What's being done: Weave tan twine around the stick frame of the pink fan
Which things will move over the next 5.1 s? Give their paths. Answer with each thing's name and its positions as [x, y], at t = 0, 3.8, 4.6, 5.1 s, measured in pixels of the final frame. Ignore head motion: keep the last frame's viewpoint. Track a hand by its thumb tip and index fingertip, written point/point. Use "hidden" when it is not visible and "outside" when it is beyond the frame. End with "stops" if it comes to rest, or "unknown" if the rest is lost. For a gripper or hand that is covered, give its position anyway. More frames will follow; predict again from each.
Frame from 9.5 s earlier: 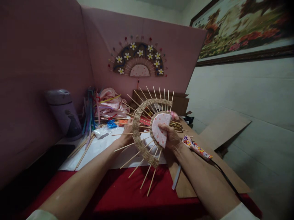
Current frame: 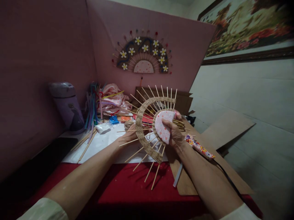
right hand: [163, 120]/[168, 115] [159, 122]/[157, 120] [161, 121]/[160, 117] [162, 121]/[165, 115]

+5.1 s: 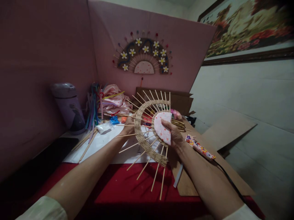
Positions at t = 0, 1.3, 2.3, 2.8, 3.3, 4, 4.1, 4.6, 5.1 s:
right hand: [162, 121]/[165, 115] [161, 121]/[161, 118] [159, 121]/[158, 119] [159, 121]/[159, 118] [160, 121]/[160, 118] [159, 122]/[157, 119] stops

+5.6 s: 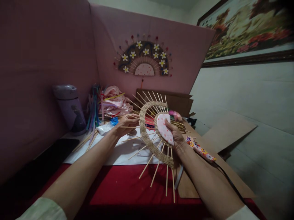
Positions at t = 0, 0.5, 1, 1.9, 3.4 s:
pink fan with stick frame: [157, 130] [156, 130] [156, 131] [154, 134] [155, 136]
tan twine strand: [136, 139] [134, 138] [132, 132] [126, 122] [127, 120]
left hand: [140, 122]/[141, 119] [139, 115]/[138, 117] [139, 115]/[137, 115] [129, 108]/[126, 111] [128, 110]/[125, 112]
right hand: [163, 121]/[162, 119] [163, 120]/[162, 119] [161, 123]/[160, 121] [159, 127]/[154, 125] [159, 128]/[154, 126]

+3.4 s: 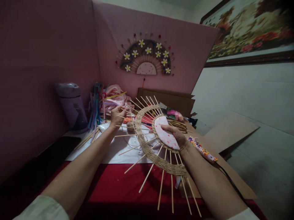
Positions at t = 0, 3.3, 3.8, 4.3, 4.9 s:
pink fan with stick frame: [157, 136] hidden hidden [131, 113] [127, 112]
tan twine strand: [129, 119] [151, 145] [152, 142] [153, 141] [154, 140]
right hand: [161, 127]/[155, 126] [158, 124]/[158, 126] [159, 125]/[158, 127] [160, 122]/[161, 126] [161, 122]/[162, 125]

